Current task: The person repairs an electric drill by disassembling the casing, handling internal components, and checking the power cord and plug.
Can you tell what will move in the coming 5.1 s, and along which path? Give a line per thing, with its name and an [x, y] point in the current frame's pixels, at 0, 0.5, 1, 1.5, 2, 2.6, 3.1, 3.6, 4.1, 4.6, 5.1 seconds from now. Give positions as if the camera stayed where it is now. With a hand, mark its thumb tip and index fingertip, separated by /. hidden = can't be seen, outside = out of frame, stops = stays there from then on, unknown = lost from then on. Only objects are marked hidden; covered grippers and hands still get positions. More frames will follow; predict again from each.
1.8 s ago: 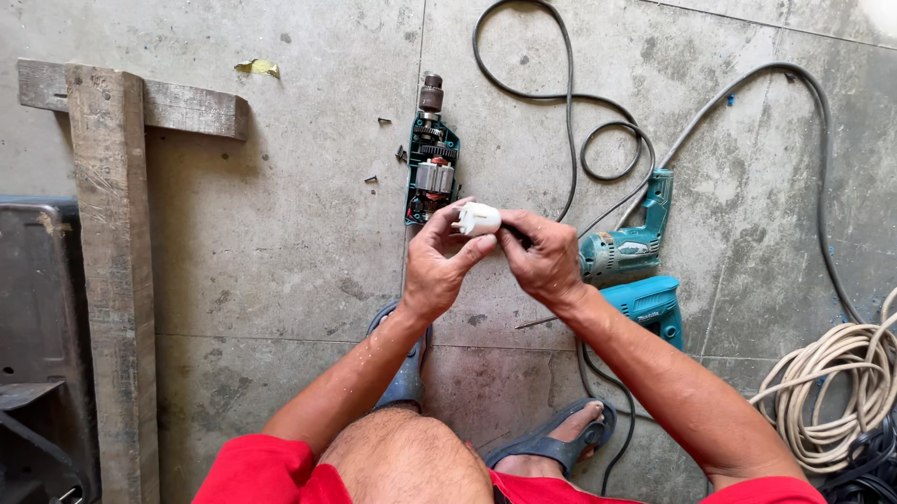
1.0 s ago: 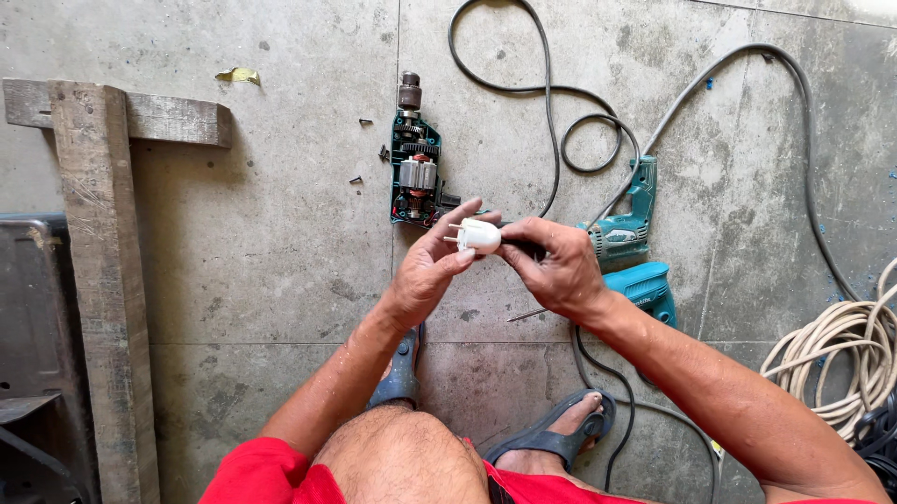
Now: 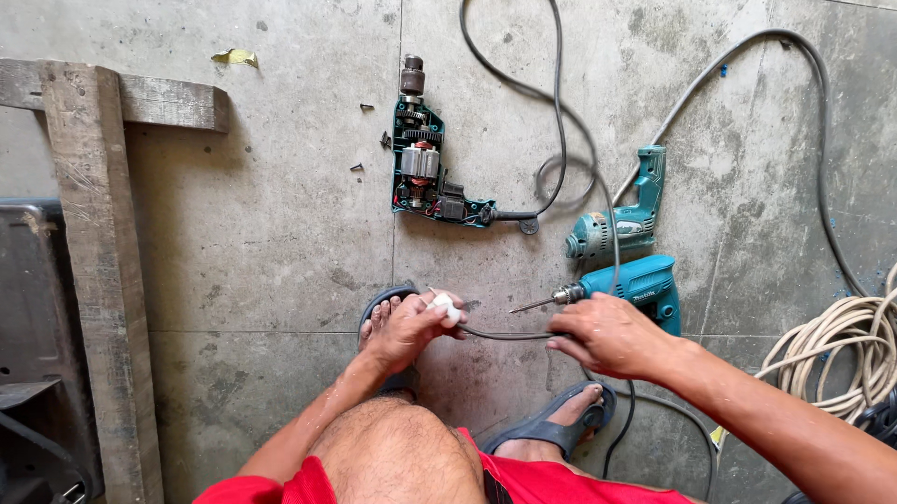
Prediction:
white plug with black power cord: [446, 309] [407, 304] [428, 279] [425, 265] [418, 262] [431, 271] [421, 259] [400, 257] [408, 261] [413, 262] [416, 261]
blue Makita drill with bit: [634, 283] [634, 283] [634, 283] [634, 283] [634, 283] [630, 291] [624, 322] [677, 334] [610, 327] [615, 328] [624, 327]
left hand: [449, 307]/[461, 303] [432, 311]/[421, 300] [429, 300]/[436, 289] [438, 270]/[438, 281] [415, 258]/[433, 266] [428, 280]/[450, 285] [423, 277]/[440, 245] [396, 270]/[411, 246] [404, 261]/[423, 256] [409, 259]/[426, 255] [411, 259]/[428, 256]
right hand: [552, 342]/[557, 337] [629, 314]/[637, 294] [641, 296]/[647, 282] [611, 326]/[618, 323] [617, 301]/[623, 295] [641, 286]/[675, 256] [640, 315]/[646, 310] [722, 325]/[684, 309] [650, 322]/[618, 302] [644, 326]/[617, 305] [646, 322]/[622, 322]

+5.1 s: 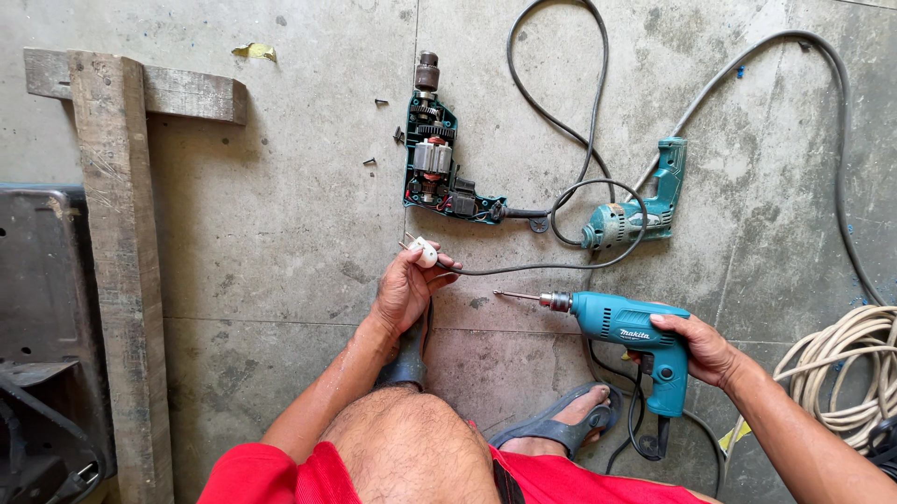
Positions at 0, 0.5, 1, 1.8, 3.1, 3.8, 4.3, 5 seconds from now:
blue Makita drill with bit: [631, 322] [623, 312] [622, 305] stops
left hand: [419, 250]/[436, 248] [425, 251]/[438, 247] [427, 253]/[437, 246] [428, 253]/[436, 248] [399, 232]/[386, 221] [406, 193]/[407, 184] stops
right hand: [653, 319]/[630, 320] [640, 307]/[641, 304] [634, 299]/[646, 289] [637, 297]/[641, 291] [454, 200]/[454, 184] [446, 197]/[446, 182] stops

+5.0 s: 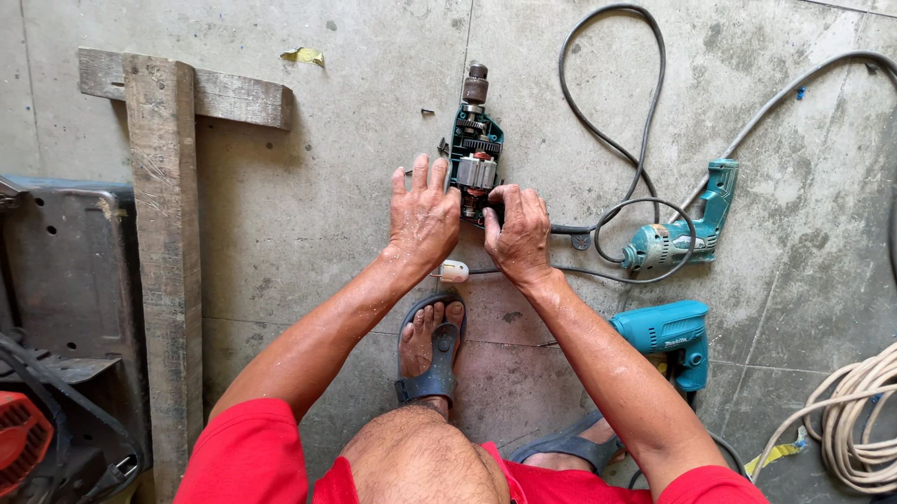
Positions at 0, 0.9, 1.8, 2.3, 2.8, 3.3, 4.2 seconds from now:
white plug with black power cord: [454, 272] [454, 272] [456, 271] [490, 273] [478, 311] [460, 372] [448, 401]
left hand: [448, 206]/[447, 203] [451, 214]/[450, 196] [459, 294]/[461, 259] [491, 282]/[490, 262] [505, 331]/[483, 297] [494, 410]/[478, 360] [476, 429]/[457, 392]
right hand: [489, 212]/[491, 200] [504, 206]/[506, 189] [518, 279]/[518, 266] outside outside outside [579, 298]/[582, 281]

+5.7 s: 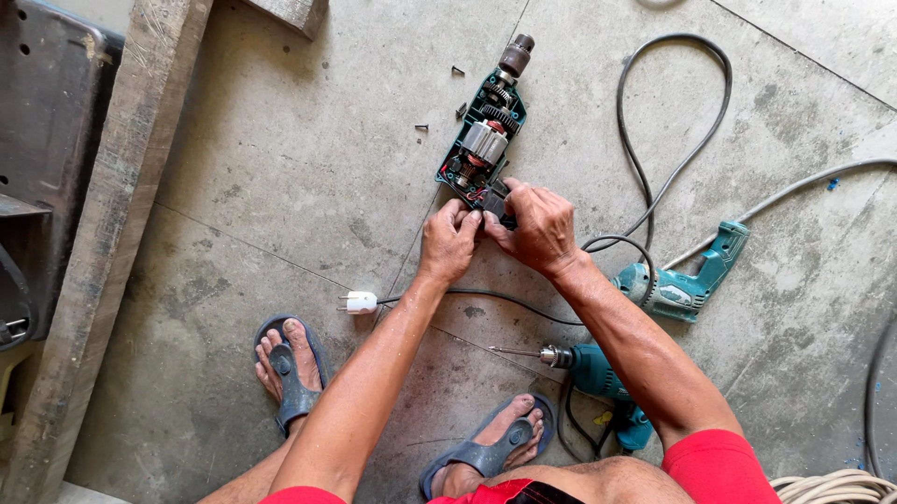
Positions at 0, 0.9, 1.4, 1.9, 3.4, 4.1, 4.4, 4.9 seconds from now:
black trigger switch with wires: [492, 204] [479, 230] [481, 227] [481, 224] [470, 226] stops
left hand: [475, 215]/[477, 211] [463, 223]/[479, 232] [481, 238]/[480, 234] [474, 234]/[478, 230] [459, 245]/[460, 231] [463, 245]/[464, 233] [462, 244]/[464, 233] [455, 233]/[460, 232]
right hand: [488, 210]/[507, 203] [480, 253]/[476, 259] [513, 248]/[516, 231] [506, 236]/[508, 214] [512, 262]/[521, 239] [498, 238]/[502, 223] [498, 238]/[509, 228] [493, 244]/[512, 209]

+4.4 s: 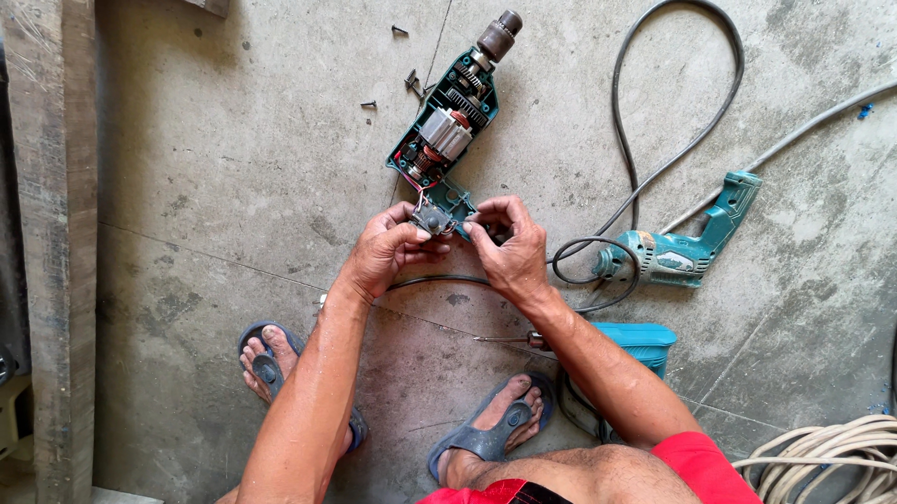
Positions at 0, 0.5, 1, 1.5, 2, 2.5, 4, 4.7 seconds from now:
black trigger switch with wires: [433, 220] [431, 218] [429, 211] [432, 199] [443, 193] stops
left hand: [428, 236]/[430, 221] [419, 225]/[425, 221] [373, 198]/[424, 212] [426, 209]/[423, 218] [430, 200]/[429, 220] [427, 203]/[429, 218] [430, 218]/[429, 217] [424, 207]/[425, 219]
right hand: [467, 224]/[478, 212] [460, 234]/[473, 196] [453, 228]/[463, 188] [441, 223]/[476, 171] [454, 219]/[478, 169] [458, 226]/[480, 182] [460, 228]/[464, 204] [459, 231]/[482, 193]

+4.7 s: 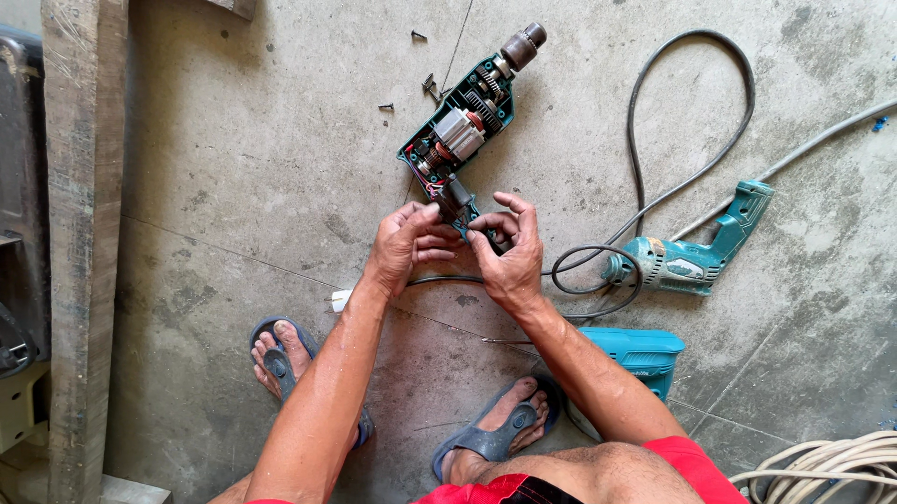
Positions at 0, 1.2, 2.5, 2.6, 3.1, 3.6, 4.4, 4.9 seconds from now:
black trigger switch with wires: [453, 196] [435, 215] [442, 215] [441, 216] [450, 220] stops
left hand: [437, 208]/[438, 220] [440, 223]/[440, 217] [448, 224]/[442, 220] [449, 224]/[443, 220] [460, 231]/[453, 225] stops
right hand: [471, 233]/[494, 196] [464, 236]/[469, 214] [453, 194]/[465, 166] [451, 192]/[463, 166] [458, 191]/[471, 167] [477, 186]/[491, 167] [492, 161]/[499, 159] [485, 165]/[493, 160]

